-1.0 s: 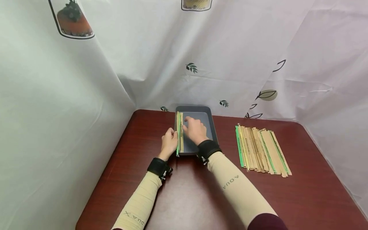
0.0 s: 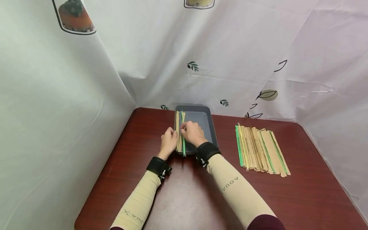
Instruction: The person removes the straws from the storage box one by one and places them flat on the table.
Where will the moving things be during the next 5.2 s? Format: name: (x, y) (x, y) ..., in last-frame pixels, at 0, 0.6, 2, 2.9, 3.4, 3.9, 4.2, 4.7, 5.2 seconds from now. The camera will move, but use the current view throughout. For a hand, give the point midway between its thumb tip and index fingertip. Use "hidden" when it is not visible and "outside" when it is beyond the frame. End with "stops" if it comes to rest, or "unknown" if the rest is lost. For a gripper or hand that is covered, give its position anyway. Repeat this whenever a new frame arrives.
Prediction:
green straw in clear wrapper: (183, 134) (226, 122) (234, 145) stops
brown paper-wrapped straw: (181, 132) (181, 132) (181, 132) (181, 132) (183, 132) (184, 133) (184, 133) (203, 117) (222, 129)
right hand: (182, 129) (225, 118) (236, 140) (191, 122) (181, 130) (184, 136) (184, 135) (203, 118) (222, 131)

